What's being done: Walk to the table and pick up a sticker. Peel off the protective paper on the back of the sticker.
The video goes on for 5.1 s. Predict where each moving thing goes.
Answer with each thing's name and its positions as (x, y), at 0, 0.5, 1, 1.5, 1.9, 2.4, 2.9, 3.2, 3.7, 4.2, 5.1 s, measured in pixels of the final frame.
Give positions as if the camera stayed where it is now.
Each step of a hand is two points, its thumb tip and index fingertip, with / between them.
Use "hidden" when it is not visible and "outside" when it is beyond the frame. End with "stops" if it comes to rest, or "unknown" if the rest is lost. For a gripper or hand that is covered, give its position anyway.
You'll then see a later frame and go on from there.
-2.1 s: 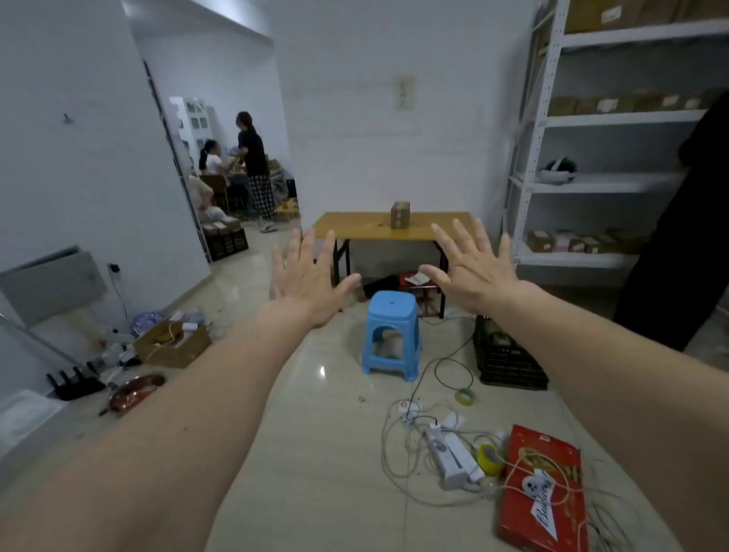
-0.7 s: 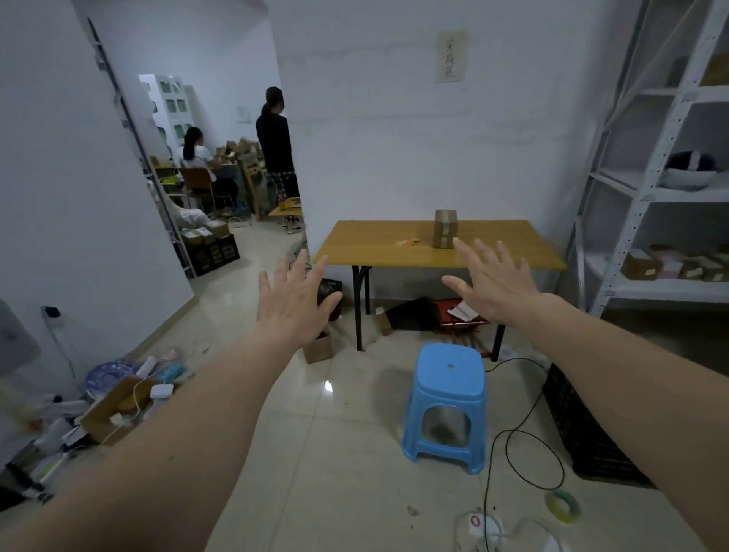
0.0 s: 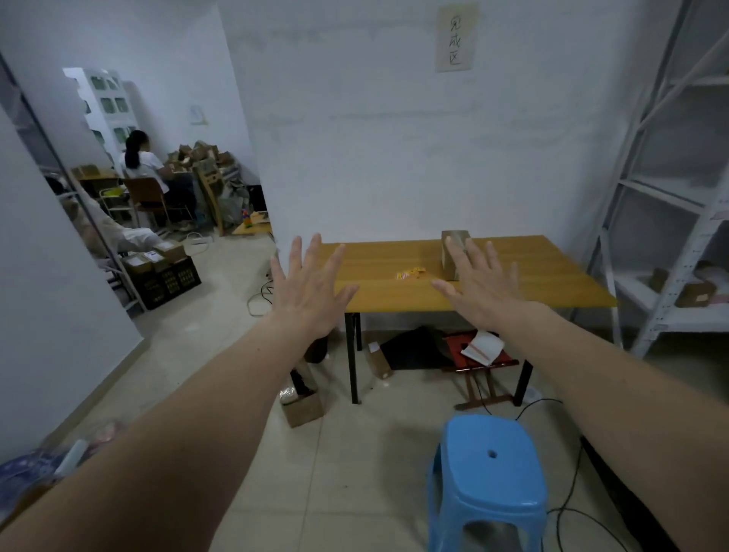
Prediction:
left hand: (356, 280)/(341, 239) (355, 237)/(346, 215) (375, 228)/(374, 227) (401, 220)/(398, 223) (422, 218)/(420, 222) (422, 218)/(421, 221) (429, 235)/(425, 236) (433, 247)/(429, 245) (429, 271)/(425, 269) (413, 272)/(410, 268) (427, 272)/(418, 268)
right hand: (434, 277)/(451, 235) (408, 238)/(421, 217) (420, 232)/(423, 228) (439, 224)/(442, 220) (456, 223)/(458, 218) (450, 221)/(448, 217) (441, 233)/(439, 232) (454, 230)/(450, 227) (451, 260)/(447, 257) (424, 271)/(421, 265) (428, 267)/(430, 270)

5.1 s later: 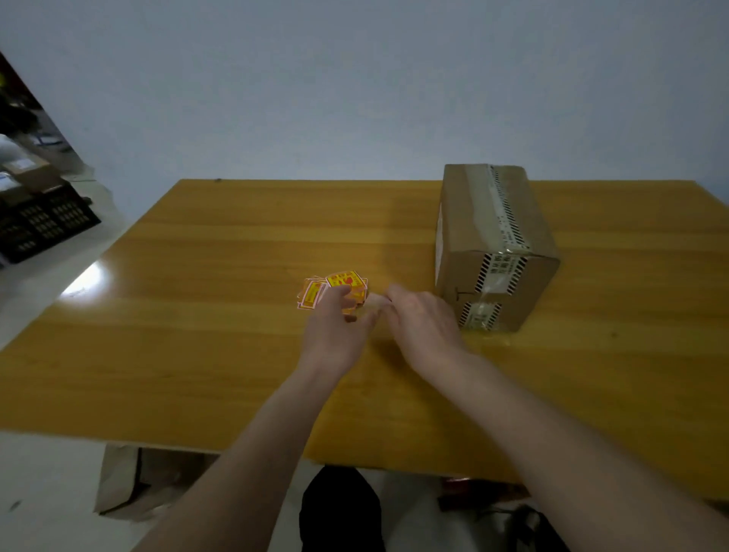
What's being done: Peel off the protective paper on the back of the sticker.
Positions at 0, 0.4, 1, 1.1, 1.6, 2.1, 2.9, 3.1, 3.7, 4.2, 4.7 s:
yellow and red fragile sticker: (377, 300) (456, 357) (461, 346) (460, 343) (452, 360) (459, 364) (457, 348) (457, 345) (463, 348) (472, 347) (462, 341)
left hand: (378, 308)/(354, 285) (436, 351)/(440, 358) (456, 358)/(426, 325) (464, 365)/(434, 326) (460, 360)/(465, 357) (461, 362)/(438, 341) (483, 373)/(425, 320) (467, 370)/(426, 333) (480, 364)/(468, 335) (470, 357)/(474, 350) (475, 363)/(456, 332)
right hand: (379, 295)/(387, 302) (452, 351)/(461, 370) (484, 353)/(481, 361) (481, 350)/(479, 357) (475, 362)/(468, 348) (473, 360)/(481, 370) (485, 353)/(483, 361) (486, 353)/(484, 360) (491, 354)/(487, 359) (487, 357)/(482, 364) (487, 358)/(479, 363)

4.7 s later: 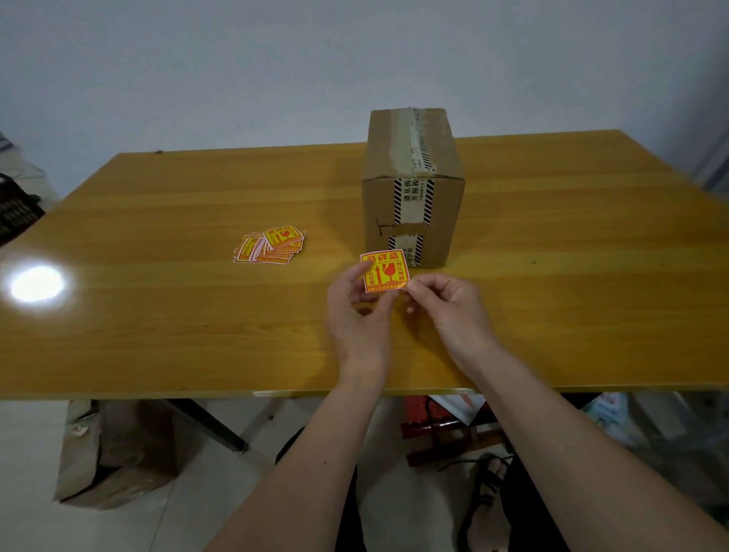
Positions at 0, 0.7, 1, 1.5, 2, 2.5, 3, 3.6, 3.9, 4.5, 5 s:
yellow and red fragile sticker: (385, 271) (383, 272) (383, 273) (384, 272) (383, 272) (379, 276) (399, 283) (394, 277) (387, 282) (393, 287) (399, 286)
left hand: (397, 290)/(375, 260) (397, 292)/(389, 262) (393, 293)/(386, 264) (396, 293)/(390, 260) (398, 294)/(392, 261) (389, 293)/(387, 270) (421, 303)/(407, 267) (400, 296)/(387, 261) (408, 297)/(392, 276) (390, 291)/(388, 289) (396, 291)/(393, 289)
right hand: (407, 283)/(399, 289) (402, 289)/(399, 289) (394, 297)/(396, 288) (404, 288)/(398, 288) (403, 290)/(395, 289) (406, 284)/(400, 282) (411, 280)/(418, 284) (412, 277)/(412, 286) (401, 286)/(406, 290) (390, 297)/(395, 292) (395, 293)/(398, 291)

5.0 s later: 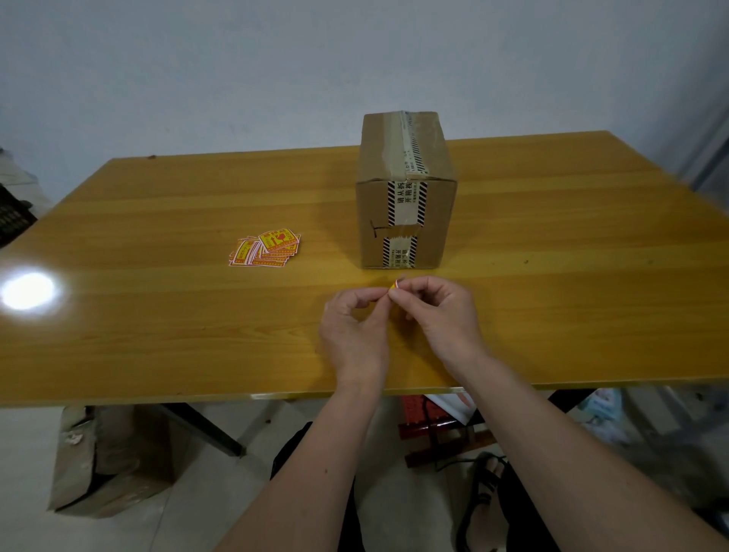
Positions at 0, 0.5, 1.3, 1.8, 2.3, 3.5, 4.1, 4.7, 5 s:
left hand: (391, 293)/(388, 290) (389, 293)/(387, 290) (383, 287)/(386, 281) (399, 293)/(404, 284) (397, 291)/(397, 286) (391, 291)/(393, 285) (394, 291)/(398, 279) stops
right hand: (390, 294)/(393, 293) (396, 284)/(393, 298) (408, 287)/(419, 268) (403, 287)/(395, 277) (405, 283)/(403, 272) (399, 289)/(393, 280) (392, 290)/(397, 288) stops

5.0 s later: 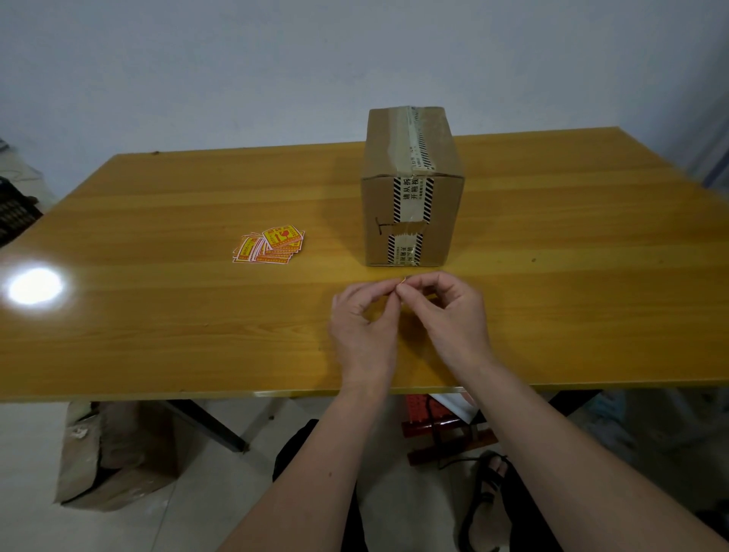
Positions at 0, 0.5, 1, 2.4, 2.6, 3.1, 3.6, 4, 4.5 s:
yellow and red fragile sticker: (402, 281) (404, 281) (405, 282) (405, 280) (404, 281) (403, 283) (399, 287) (391, 286) (381, 280)
white sticker backing paper: hidden hidden hidden (411, 286) (413, 285) (416, 279) (423, 283) (428, 279) (444, 272)
left hand: (401, 288)/(405, 277) (402, 287)/(407, 276) (406, 286)/(409, 275) (400, 294)/(405, 293) (397, 294)/(402, 295) (386, 293)/(390, 293) (376, 294)/(379, 291) (367, 293)/(371, 291) (354, 292)/(357, 290)
right hand: (399, 290)/(401, 287) (401, 286)/(404, 285) (403, 287)/(406, 285) (415, 289)/(415, 294) (419, 287)/(415, 294) (426, 287)/(422, 293) (439, 281)/(437, 286) (448, 280)/(447, 284) (465, 276)/(466, 279)

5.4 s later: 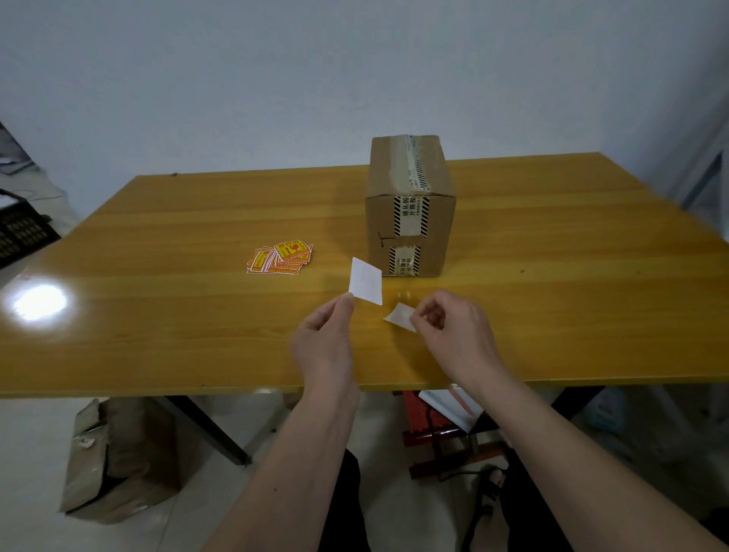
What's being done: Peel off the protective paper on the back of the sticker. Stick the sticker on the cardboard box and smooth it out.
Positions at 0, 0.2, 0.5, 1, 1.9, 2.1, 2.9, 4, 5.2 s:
yellow and red fragile sticker: (366, 281) (376, 270) (384, 274) (393, 278) (396, 294) (393, 293) (405, 263) (412, 235) (413, 229)
left hand: (355, 293)/(351, 293) (358, 288)/(358, 289) (360, 291)/(364, 291) (367, 293)/(373, 294) (377, 290)/(380, 298) (375, 296)/(377, 297) (385, 264)/(387, 261) (399, 231)/(363, 213) (402, 222)/(364, 214)
right hand: (413, 312)/(414, 313) (417, 290)/(412, 299) (418, 284)/(413, 292) (412, 279)/(414, 270) (423, 289)/(420, 293) (421, 292)/(420, 292) (423, 260)/(421, 263) (431, 234)/(430, 233) (433, 229)/(431, 232)

